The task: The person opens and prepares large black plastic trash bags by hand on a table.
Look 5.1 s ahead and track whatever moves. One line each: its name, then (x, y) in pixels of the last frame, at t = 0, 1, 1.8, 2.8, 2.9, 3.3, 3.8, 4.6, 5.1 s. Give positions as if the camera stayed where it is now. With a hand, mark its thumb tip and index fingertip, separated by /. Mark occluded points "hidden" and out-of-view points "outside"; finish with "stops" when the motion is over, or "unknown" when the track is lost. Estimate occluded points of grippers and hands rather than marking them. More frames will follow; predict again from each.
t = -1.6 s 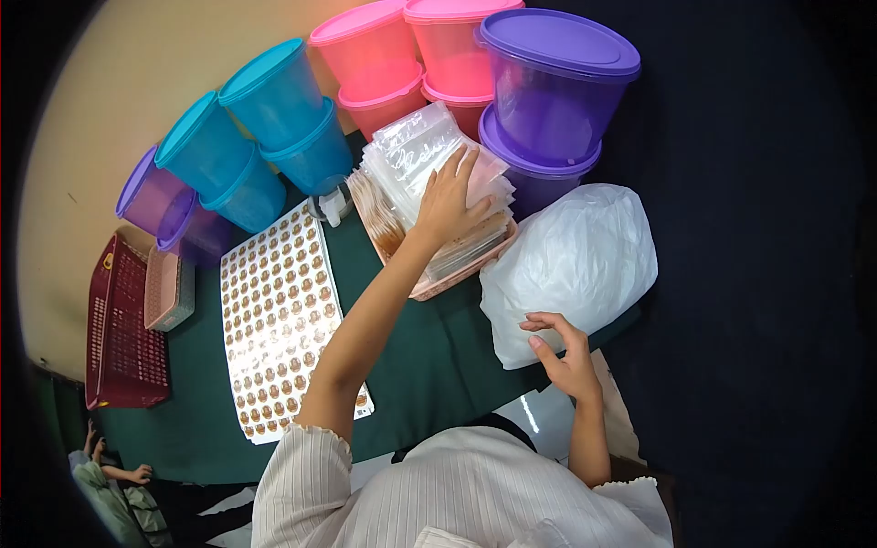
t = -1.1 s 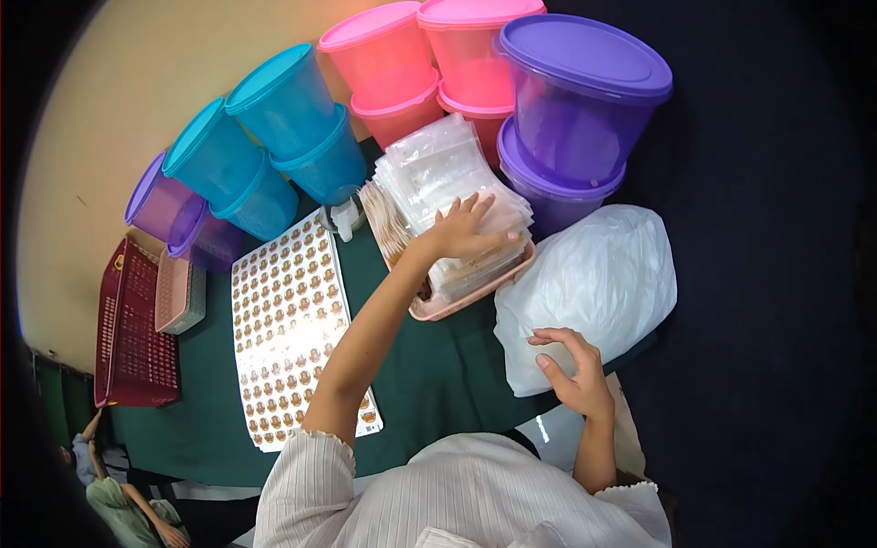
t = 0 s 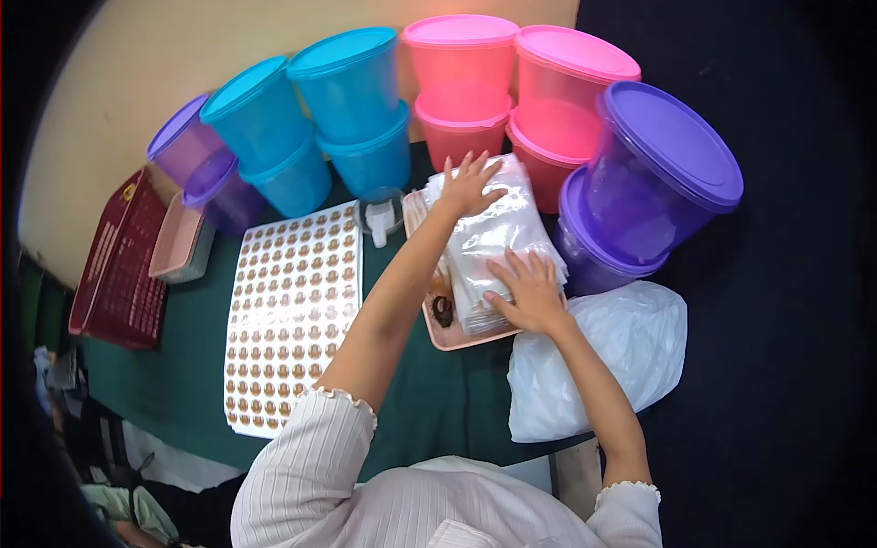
left hand: (504, 194)/(500, 161) (298, 438)/(267, 431) (247, 536)/(243, 531) (160, 444)/(159, 437) (157, 435)/(154, 428) (95, 366)/(85, 359) (83, 333)/(76, 326) (82, 339)/(74, 329) (135, 425)/(130, 414)
right hand: (488, 297)/(491, 263) (476, 316)/(481, 273) (278, 427)/(280, 405) (163, 428)/(153, 409) (162, 418)/(155, 398) (176, 406)/(175, 390) (162, 407)/(161, 394) stops

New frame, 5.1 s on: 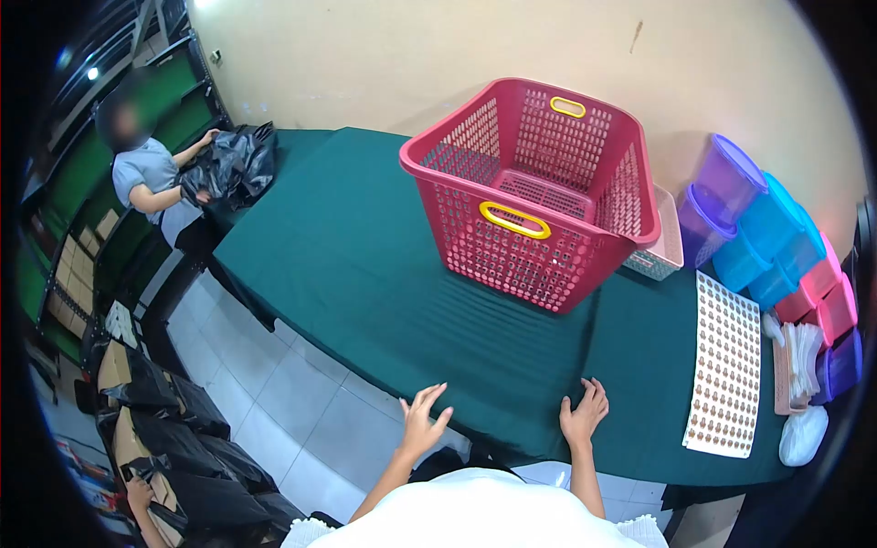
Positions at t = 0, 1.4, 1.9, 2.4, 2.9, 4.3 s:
left hand: (452, 411)/(444, 387) (294, 343)/(302, 325) (252, 257)/(259, 253) (235, 235)/(226, 224) (230, 247)/(237, 229) (235, 247)/(241, 239)
right hand: (567, 402)/(584, 383) (332, 301)/(350, 286) (285, 261)/(302, 246) (285, 252)/(305, 245) (237, 223)/(251, 212) (242, 228)/(253, 220)

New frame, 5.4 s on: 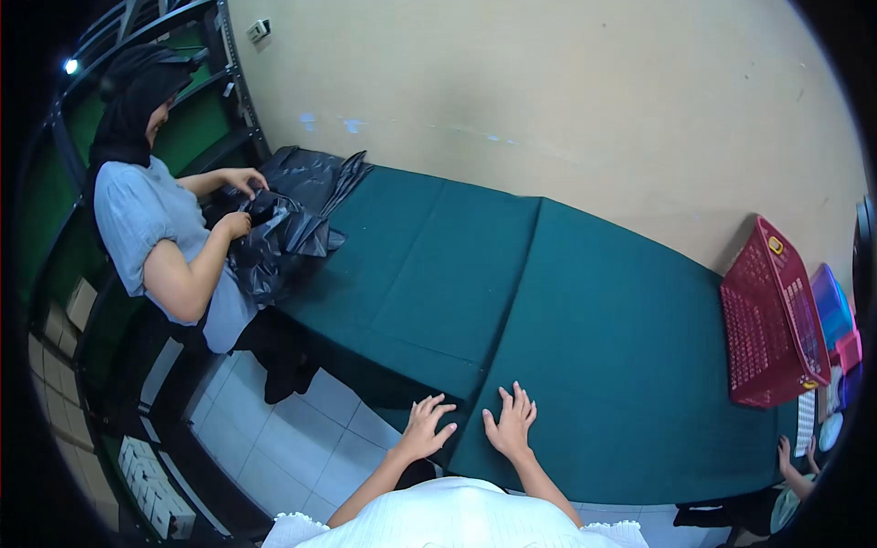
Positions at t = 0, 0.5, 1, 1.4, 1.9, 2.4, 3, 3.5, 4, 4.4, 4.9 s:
stack of flat black plastic bags: (315, 181) (315, 181) (315, 181) (315, 181) (315, 181) (315, 181) (315, 181) (315, 181) (394, 240) (406, 290) (413, 263)
left hand: (455, 428)/(453, 407) (378, 376)/(373, 354) (353, 371)/(353, 341) (381, 303)/(382, 289) (324, 250)/(319, 239) (316, 256)/(280, 237) (326, 244)/(315, 228) (304, 218)/(307, 208) (411, 314)/(412, 312) (461, 371)/(457, 370) (491, 344)/(485, 341)
right hand: (485, 414)/(503, 390) (438, 380)/(459, 357) (392, 358)/(413, 341) (415, 338)/(431, 329) (416, 334)/(431, 327) (415, 333)/(428, 324) (415, 332)/(427, 325) (403, 328)/(415, 320) (408, 332)/(414, 328) (504, 418)/(504, 416) (537, 417)/(536, 413)

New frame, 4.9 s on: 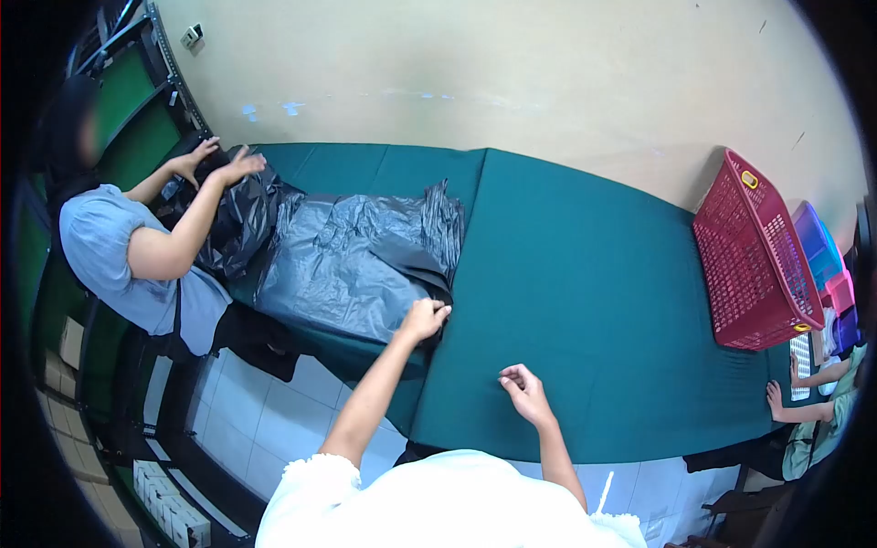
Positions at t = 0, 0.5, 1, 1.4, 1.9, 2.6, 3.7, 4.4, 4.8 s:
large black plastic bag: (377, 278) (344, 309) (331, 298) (309, 257) (404, 191) (681, 354) (717, 384) (713, 386) (745, 399)
large black plastic bag: hidden hidden hidden hidden hidden hidden (436, 226) (487, 157) (688, 356)
left hand: (449, 308)/(443, 305) (418, 392)/(411, 383) (326, 349)/(342, 355) (329, 301)/(331, 320) (305, 325)/(305, 325) (661, 433)/(661, 396) (451, 304)/(439, 287) (450, 176)/(439, 197) (692, 413)/(691, 414)
right hand: (504, 379)/(503, 375) (466, 313)/(465, 310) (384, 293)/(401, 262) (380, 209)/(389, 200) (494, 175)/(534, 156) (686, 361)/(654, 350) (742, 416)/(745, 417) (724, 416)/(725, 417) (763, 427)/(763, 433)

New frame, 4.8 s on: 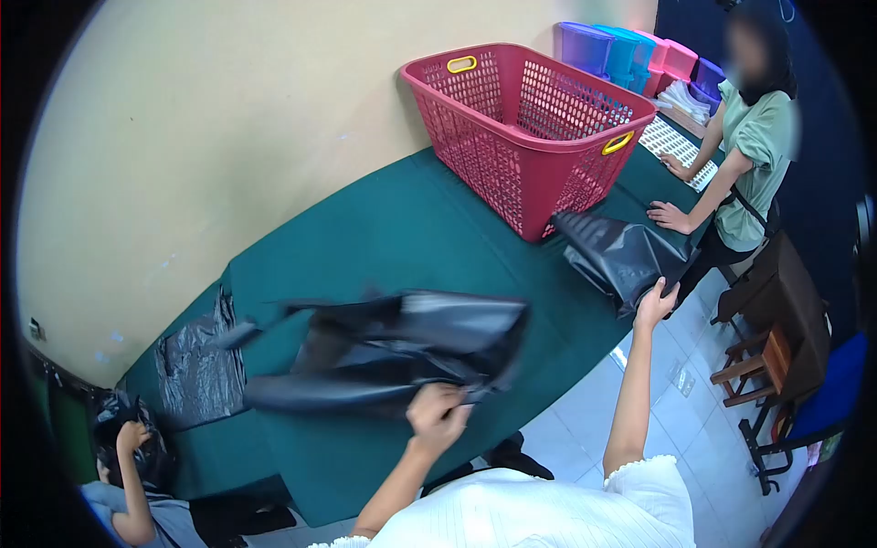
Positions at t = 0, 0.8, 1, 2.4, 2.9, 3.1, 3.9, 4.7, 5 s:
large black plastic bag: (623, 258) (647, 265) (649, 264) (775, 154) stops
large black plastic bag: (397, 353) (455, 335) (459, 332) (578, 351) (566, 306) (571, 283) (690, 126) (698, 183) (718, 173)
left hand: (465, 397)/(461, 401) (544, 407)/(536, 405) (544, 402)/(537, 403) (575, 294)/(567, 298) (622, 256)/(598, 268) (619, 252)/(608, 260) (709, 158)/(709, 160) (722, 221)/(717, 229) (725, 226)/(719, 248)
right hand: (662, 278)/(673, 278) (648, 284)/(648, 281) (643, 287)/(643, 288) (640, 302)/(628, 287) (631, 275)/(600, 263) (643, 250)/(629, 248) (695, 88)/(689, 81) (720, 160)/(716, 156) (734, 177)/(730, 170)

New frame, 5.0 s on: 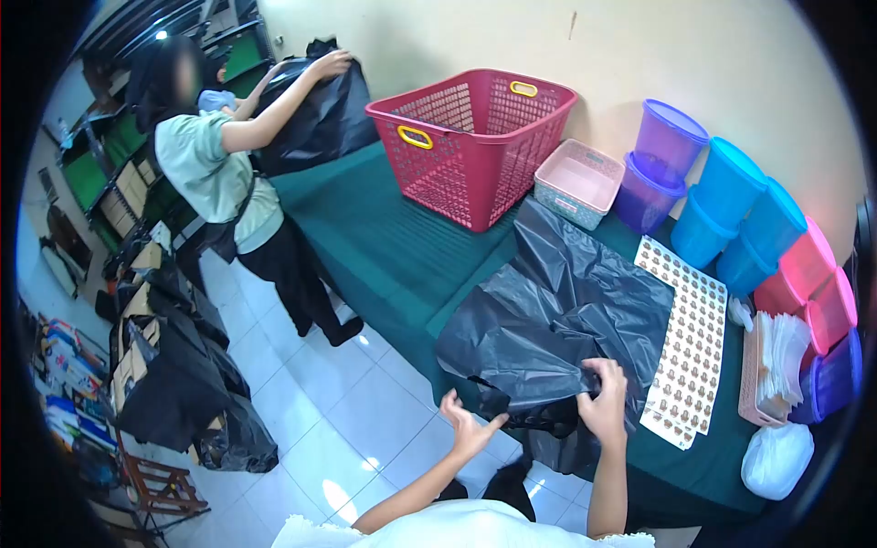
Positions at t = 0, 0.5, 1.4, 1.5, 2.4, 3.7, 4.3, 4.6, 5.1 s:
large black plastic bag: (555, 329) (577, 339) (570, 334) (570, 334) (581, 349) (608, 378) (583, 384) (599, 393) (602, 413)
left hand: (505, 414)/(455, 393) (583, 403)/(567, 399) (587, 337)/(592, 336) (535, 318)/(544, 316) (594, 458)/(606, 422) (594, 419)/(595, 406) (586, 452)/(580, 436) (605, 461)/(606, 431) (600, 478)/(615, 449)
right hand: (585, 389)/(589, 367) (580, 419)/(583, 379) (539, 310)/(539, 298) (550, 341)/(553, 328) (627, 449)/(625, 435) (611, 423)/(618, 414) (598, 449)/(611, 431) (632, 437)/(636, 434) (661, 443)/(665, 439)

